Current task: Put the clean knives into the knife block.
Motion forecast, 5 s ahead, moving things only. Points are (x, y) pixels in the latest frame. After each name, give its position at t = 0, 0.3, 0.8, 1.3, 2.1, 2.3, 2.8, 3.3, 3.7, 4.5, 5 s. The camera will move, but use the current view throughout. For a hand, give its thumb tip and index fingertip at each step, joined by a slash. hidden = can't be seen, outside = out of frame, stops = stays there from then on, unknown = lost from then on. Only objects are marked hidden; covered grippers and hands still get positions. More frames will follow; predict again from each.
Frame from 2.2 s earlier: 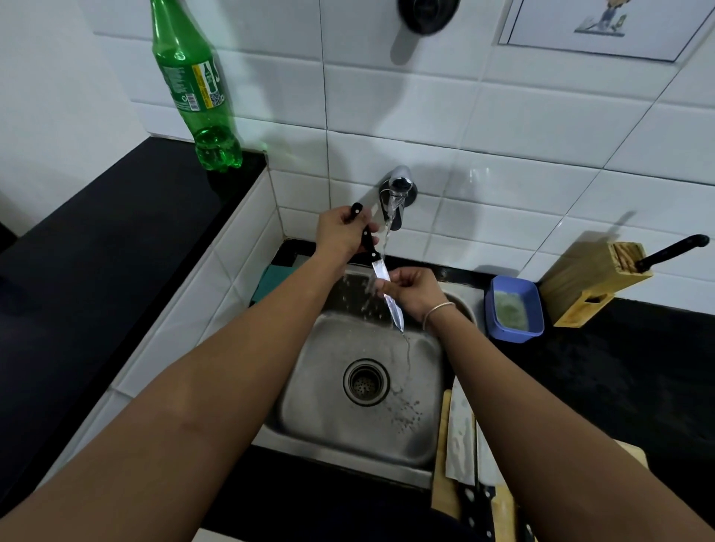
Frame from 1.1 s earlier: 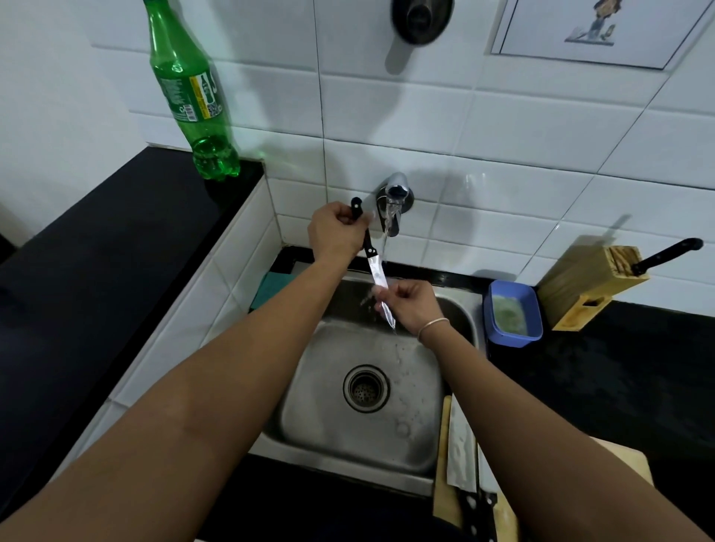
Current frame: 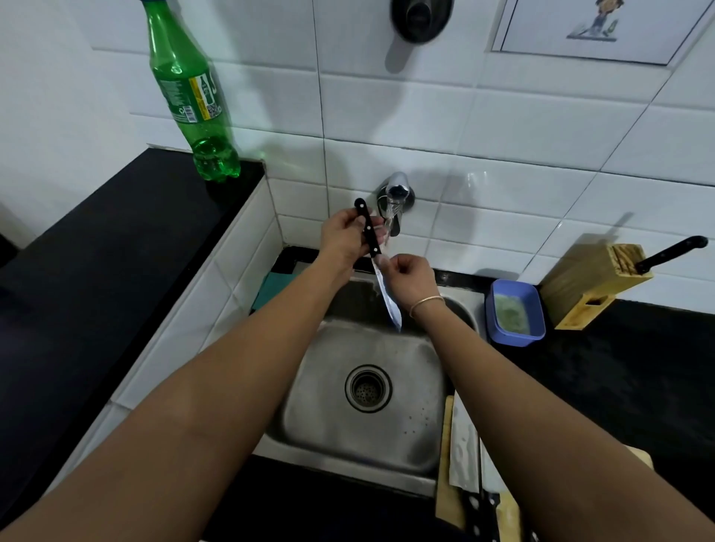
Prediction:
small black-handled utility knife: (378, 266) (377, 278) (392, 290) (380, 290) (373, 270) (369, 269) (374, 270) (375, 281) (461, 311) outside outside
left hand: (359, 222)/(369, 214) (369, 239)/(379, 231) (391, 246)/(399, 252) (396, 239)/(372, 247) (364, 223)/(357, 229) (355, 220)/(350, 228) (378, 234)/(372, 234) (382, 250)/(378, 239) (460, 277)/(463, 281) (629, 330)/(641, 292) (602, 309)/(634, 266)
right hand: (376, 261)/(394, 284) (382, 309)/(385, 311) (391, 320)/(399, 320) (371, 275)/(377, 275) (376, 295)/(375, 296) (377, 294)/(384, 305) (379, 305)/(382, 285) (374, 259)/(367, 254) (460, 280)/(463, 283) outside outside

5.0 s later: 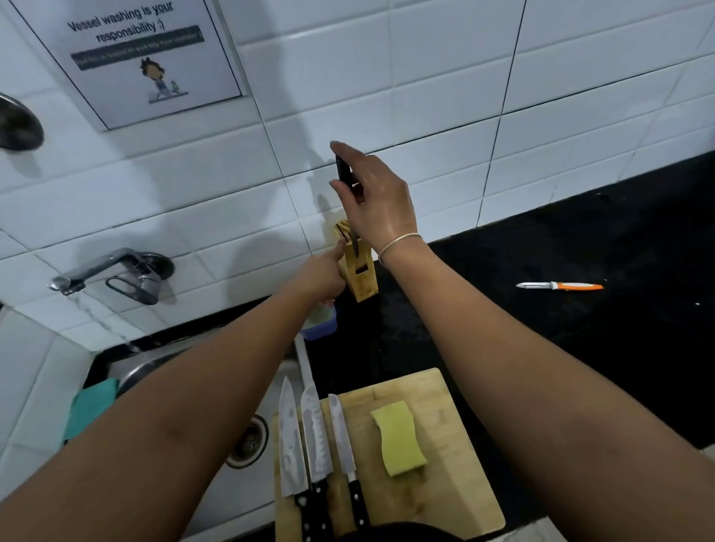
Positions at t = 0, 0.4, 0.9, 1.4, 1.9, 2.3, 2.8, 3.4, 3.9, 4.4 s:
small black-handled utility knife: (351, 201) (349, 194) (349, 192) (354, 212) (351, 219) stops
large black-handled chef's knife: (294, 470) (294, 470) (294, 470) (294, 470) (294, 470) (294, 470) (294, 470) (284, 485) (220, 410) (192, 398)
left hand: (331, 282)/(344, 235) (327, 277)/(344, 234) (330, 278)/(343, 236) (328, 274)/(339, 237) (300, 328)/(299, 333) (267, 409)/(263, 417) (249, 442)/(246, 453) (249, 454)/(247, 462) (172, 426)/(181, 402) (160, 380)/(154, 376)
right hand: (340, 177)/(340, 143) (339, 163)/(339, 129) (337, 161)/(338, 130) (347, 215)/(349, 198) (325, 308)/(317, 293) (312, 417)/(317, 419) (298, 493)/(310, 478) (286, 507)/(292, 496) (205, 412)/(205, 422) (191, 386)/(186, 405)

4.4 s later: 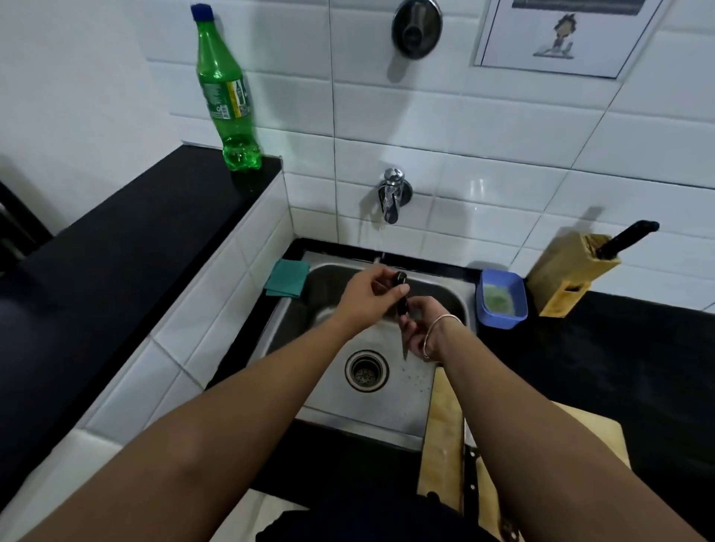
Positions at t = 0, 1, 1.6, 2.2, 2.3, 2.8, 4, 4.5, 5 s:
large black-handled chef's knife: (403, 316) (376, 284) (366, 256) (373, 289) (372, 296) (377, 290) (376, 264) (369, 248) (382, 272)
left hand: (404, 288)/(397, 282) (382, 218)/(380, 223) (360, 185)/(358, 192) (373, 224)/(370, 230) (379, 234)/(373, 239) (376, 226)/(365, 231) (365, 195)/(362, 212) (348, 180)/(350, 199) (371, 205)/(366, 223)
right hand: (403, 306)/(401, 318) (376, 243)/(378, 254) (363, 273)/(374, 283) (371, 284)/(384, 288) (372, 291)/(386, 294) (371, 278)/(385, 284) (369, 256)/(388, 262) (378, 310)/(389, 313) (369, 260)/(379, 260)

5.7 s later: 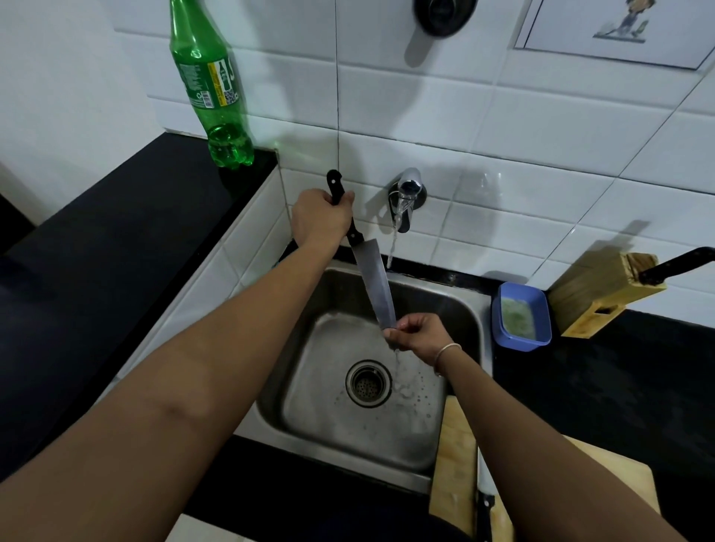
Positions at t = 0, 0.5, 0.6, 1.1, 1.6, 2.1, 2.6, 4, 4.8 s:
large black-handled chef's knife: (369, 260) (392, 274) (381, 276) (377, 284) (381, 299) (386, 275) (389, 277) (618, 298) outside
left hand: (349, 191)/(342, 215) (365, 211)/(344, 210) (353, 210)/(331, 211) (362, 219)/(370, 212) (402, 266)/(411, 261) (387, 205)/(372, 216) (396, 216)/(391, 221) (541, 319)/(552, 328) (581, 340)/(583, 347)
right hand: (383, 336)/(393, 339) (382, 279)/(395, 298) (379, 304)/(387, 311) (382, 304)/(384, 309) (382, 299)/(383, 296) (385, 264)/(401, 289) (377, 286)/(403, 308) (625, 280)/(626, 269) outside

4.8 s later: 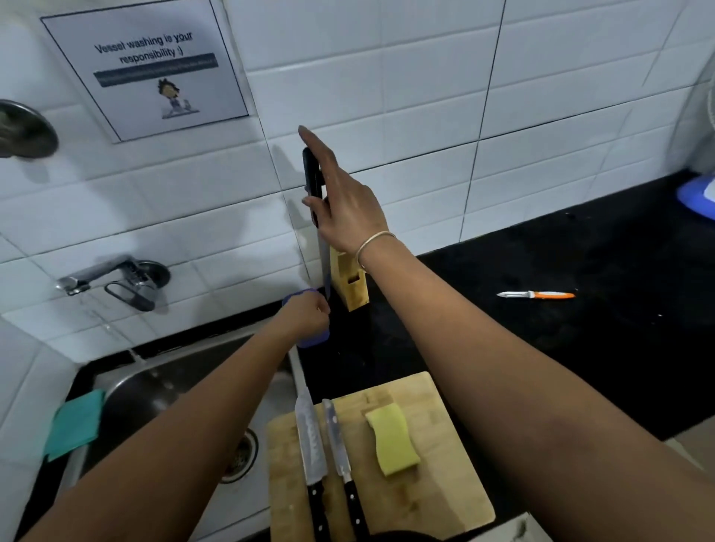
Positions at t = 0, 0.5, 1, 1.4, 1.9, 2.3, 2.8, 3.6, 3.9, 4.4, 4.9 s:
large black-handled chef's knife: (321, 224) (326, 173) (340, 175) (337, 189) (331, 215) stops
black-handled santoku knife with dimpled blade: (314, 466) (314, 466) (314, 466) (314, 466) (314, 466) (314, 466) (314, 466) (267, 451) (205, 430) (168, 415) (159, 385)
left hand: (319, 314)/(325, 319) (357, 303)/(345, 266) (356, 290)/(344, 260) (353, 290)/(347, 261) (315, 275)/(315, 262) (296, 279)/(299, 273) (315, 481)/(288, 494) (262, 467)/(250, 476) (176, 457)/(159, 450) (131, 410)/(124, 398) (122, 351)/(124, 345)
right hand: (316, 200)/(308, 130) (330, 149)/(322, 89) (348, 145)/(337, 82) (342, 159)/(326, 103) (331, 205)/(322, 186) (318, 226)/(308, 207) (294, 375)/(287, 375) (237, 377)/(225, 385) (215, 394)/(195, 413) (151, 422)/(153, 414) (149, 377)/(158, 376)

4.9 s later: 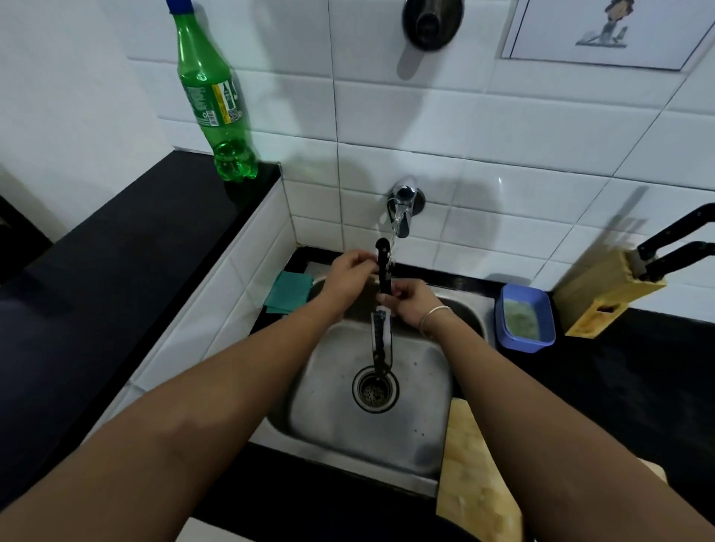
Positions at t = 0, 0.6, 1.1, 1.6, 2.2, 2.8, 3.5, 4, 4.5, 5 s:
black-handled santoku knife with dimpled blade: (381, 310) (378, 274) (397, 308) (376, 281) (393, 297) (380, 274) (376, 266) (372, 262) (376, 273) (385, 271)
left hand: (377, 266)/(378, 262) (368, 214)/(366, 224) (412, 284)/(409, 275) (369, 232)/(369, 233) (398, 261)/(400, 254) (372, 210)/(364, 222) (357, 202)/(353, 215) (353, 206)/(344, 208) (364, 219)/(374, 209) (367, 215)/(378, 208)
right hand: (379, 299)/(390, 303) (377, 299)/(390, 309) (388, 316)/(394, 315) (382, 287)/(388, 290) (389, 311)/(403, 319) (382, 272)/(389, 288) (384, 303)/(395, 315) (396, 329)/(396, 328) (380, 305)/(382, 303) (384, 267)/(389, 280)

